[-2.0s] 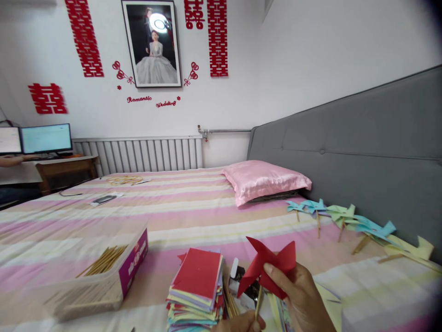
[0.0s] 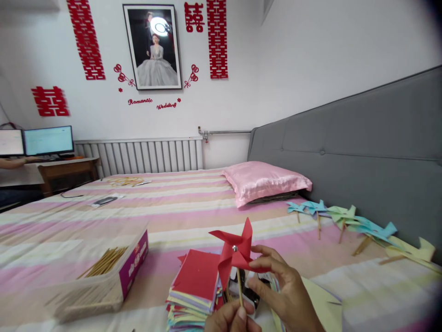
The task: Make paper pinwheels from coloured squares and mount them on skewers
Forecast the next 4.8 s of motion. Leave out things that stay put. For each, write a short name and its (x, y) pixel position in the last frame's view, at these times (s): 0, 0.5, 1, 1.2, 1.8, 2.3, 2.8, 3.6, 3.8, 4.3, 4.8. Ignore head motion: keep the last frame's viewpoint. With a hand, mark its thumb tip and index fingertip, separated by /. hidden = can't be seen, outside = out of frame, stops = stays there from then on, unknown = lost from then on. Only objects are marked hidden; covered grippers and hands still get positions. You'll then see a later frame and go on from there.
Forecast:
red paper pinwheel on skewer: (235, 250) (242, 252) (239, 252) (234, 250) (252, 296) outside outside outside outside outside outside
right hand: (251, 277)/(250, 270) (252, 271)/(243, 263) (285, 250)/(282, 252) (291, 258)/(286, 262) outside outside outside outside outside outside outside

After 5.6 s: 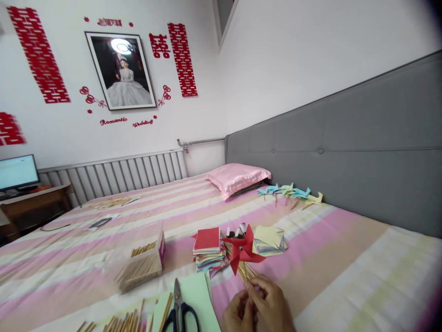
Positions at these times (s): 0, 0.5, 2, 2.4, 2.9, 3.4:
right hand: (248, 282)/(248, 292) (248, 283)/(247, 293) (245, 286)/(244, 262) (264, 262)/(273, 243) (257, 270)/(253, 258) (266, 262)/(259, 255)

